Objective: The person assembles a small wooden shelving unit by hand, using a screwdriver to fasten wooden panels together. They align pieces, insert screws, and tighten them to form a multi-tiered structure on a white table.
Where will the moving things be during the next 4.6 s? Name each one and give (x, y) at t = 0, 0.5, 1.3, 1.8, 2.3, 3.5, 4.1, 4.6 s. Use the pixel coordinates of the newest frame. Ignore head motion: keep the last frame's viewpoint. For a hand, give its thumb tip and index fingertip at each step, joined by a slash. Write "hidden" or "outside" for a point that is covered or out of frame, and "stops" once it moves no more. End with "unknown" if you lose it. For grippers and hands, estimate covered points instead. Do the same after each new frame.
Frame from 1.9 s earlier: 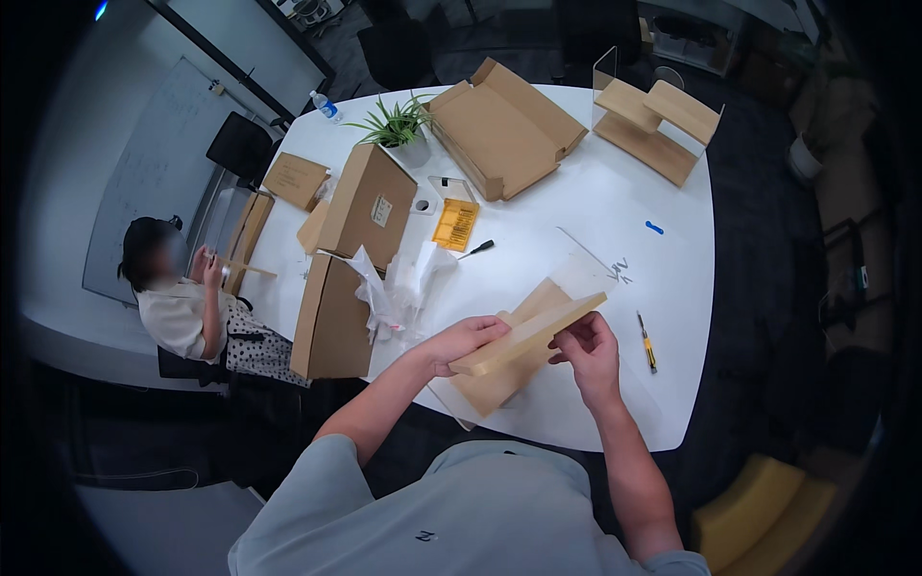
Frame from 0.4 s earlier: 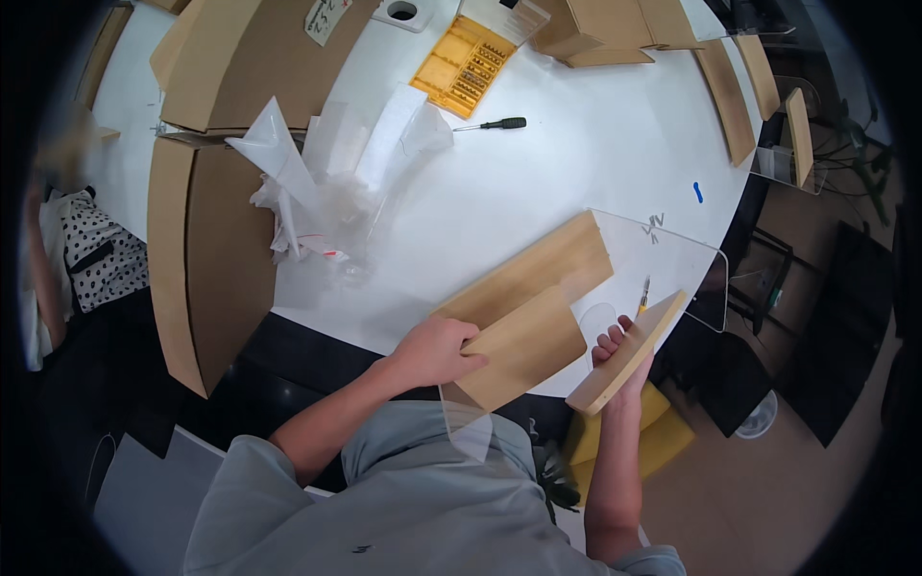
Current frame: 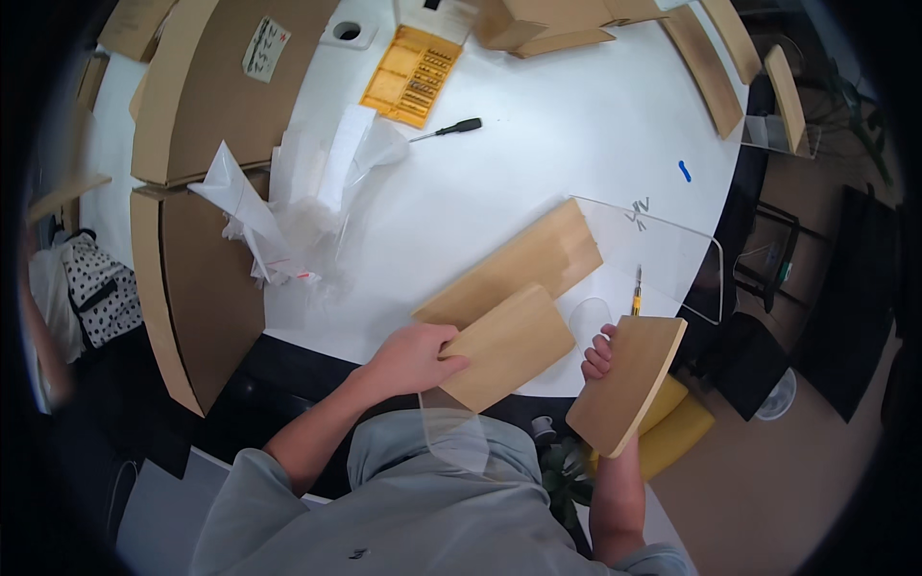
small wooden shelf board: (628, 384) (564, 359) (476, 217) (509, 247) (540, 266) (594, 362) (568, 375) (563, 391)
clear acrylic panel with two wooden shelves: (521, 305) (501, 278) (501, 278) (501, 278) (493, 326) (656, 269) (625, 291) (616, 301)
left hand: (465, 365)/(447, 355) (551, 336)/(539, 301) (525, 166)/(469, 180) (538, 177)/(479, 195) (548, 194)/(501, 216) (518, 315)/(501, 296) (495, 336)/(496, 317) (494, 351)/(507, 345)
right hand: (629, 336)/(607, 325) (586, 315)/(561, 275) (569, 359)/(558, 345) (627, 307)/(616, 293) (628, 246)/(593, 251) (688, 359)/(672, 354) (644, 384)/(617, 386) (634, 391)/(619, 405)

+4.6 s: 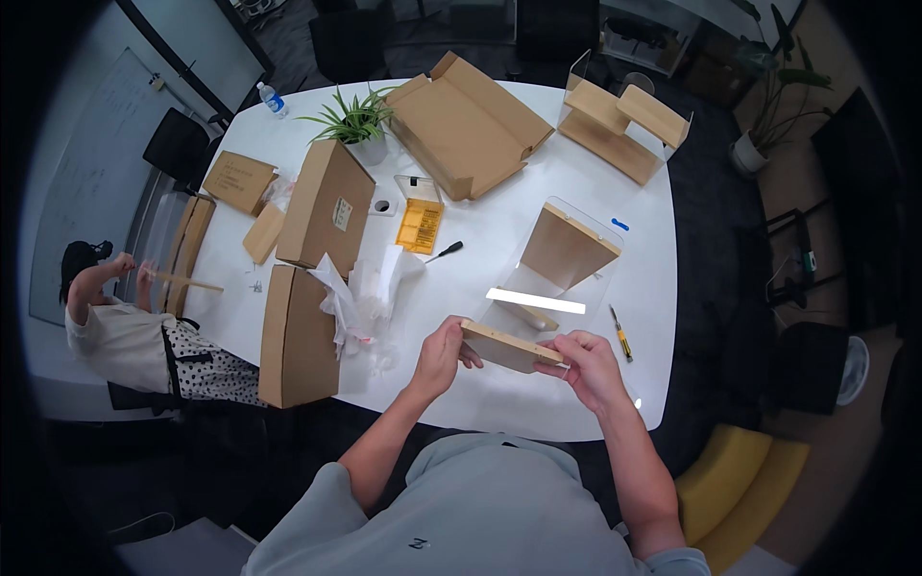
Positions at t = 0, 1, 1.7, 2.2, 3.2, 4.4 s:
small wooden shelf board: (510, 348) (519, 361) (524, 364) (520, 360) (524, 360) (515, 350)
small metal screw: hidden hidden hidden hidden (639, 306) (502, 350)
left hand: (456, 322)/(477, 336) (492, 336)/(496, 344) (492, 337)/(496, 342) (479, 338)/(483, 345) (490, 342)/(493, 349) (503, 341)/(506, 345)
right hand: (559, 336)/(553, 349) (552, 354)/(544, 363) (552, 355)/(545, 363) (603, 304)/(591, 315) (635, 312)/(637, 299) (516, 359)/(513, 353)

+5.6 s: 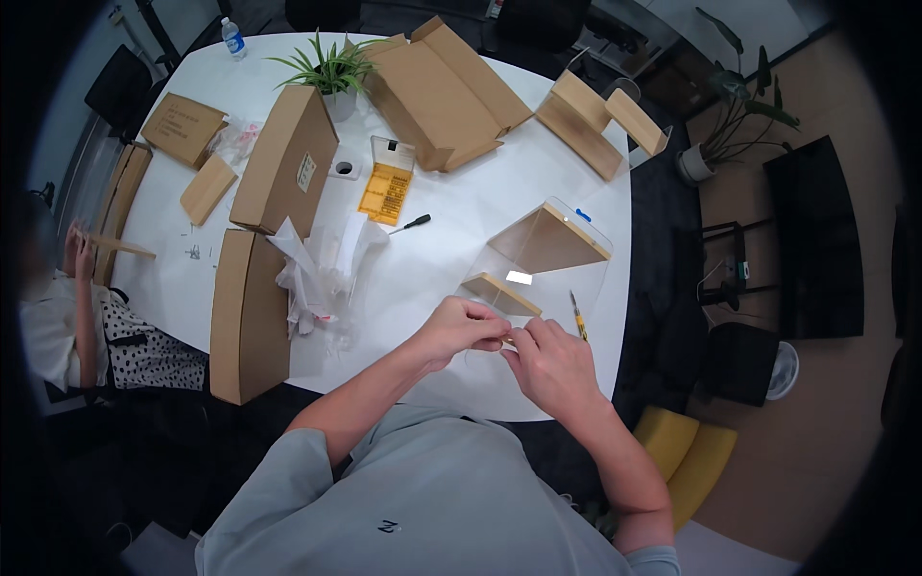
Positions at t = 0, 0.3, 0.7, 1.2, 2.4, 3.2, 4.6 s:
small wooden shelf board: (507, 341) (514, 344) (526, 350) (510, 345) (533, 353) (535, 352) (540, 348)
yellow-handled screwdriver: (579, 318) (579, 318) (579, 318) (569, 322) (552, 356) (543, 346) (542, 345)
small metal screw: (506, 340) (503, 340) (499, 340) hidden (518, 339) (514, 339) (524, 337)
left hand: (506, 325)/(508, 330) (509, 327)/(510, 331) (495, 326)/(493, 332) (477, 333)/(477, 338) (515, 324)/(511, 335) (512, 326)/(512, 332) (521, 323)/(519, 332)
right hand: (515, 347)/(525, 345) (525, 349)/(527, 346) (612, 305)/(615, 306) (566, 331)/(574, 329) (607, 377)/(593, 354) (579, 357)/(589, 350) (577, 356)/(589, 351)

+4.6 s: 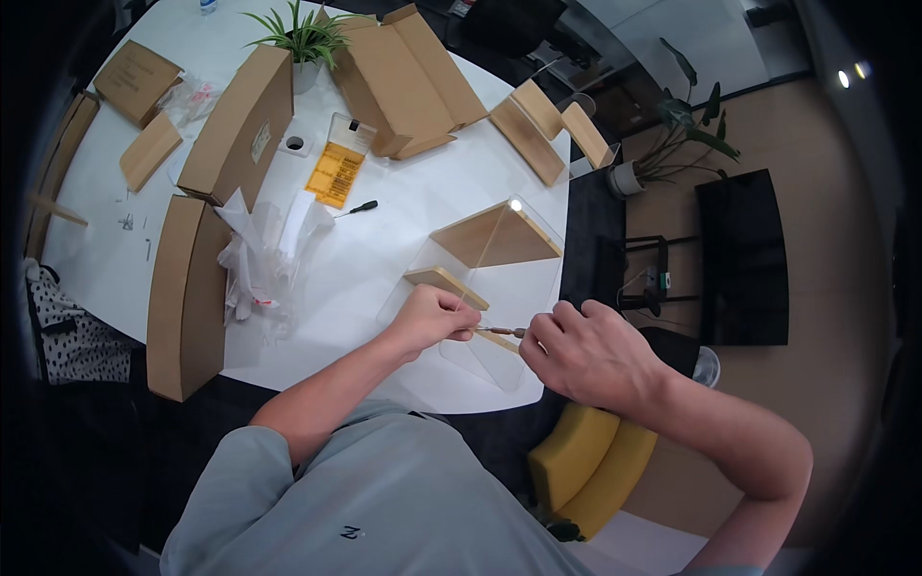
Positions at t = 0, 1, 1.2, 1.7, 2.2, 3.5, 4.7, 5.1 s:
small wooden shelf board: (497, 340) (491, 343) (480, 341) (463, 336) (475, 332) stops
yellow-handled screwdriver: (523, 334) (551, 351) (520, 350) (519, 353) (551, 347) (518, 332) (507, 336) (508, 327)
left hand: (479, 315)/(476, 323) (471, 318)/(467, 327) (458, 310)/(460, 316) (437, 333)/(440, 318) (451, 326)/(455, 314) stops
right hand: (548, 345)/(559, 341) (517, 361)/(527, 346) (482, 356)/(487, 340) (480, 354)/(484, 343) (531, 362)/(539, 352) (557, 345)/(549, 328) (542, 361)/(539, 345) (538, 334)/(548, 336)

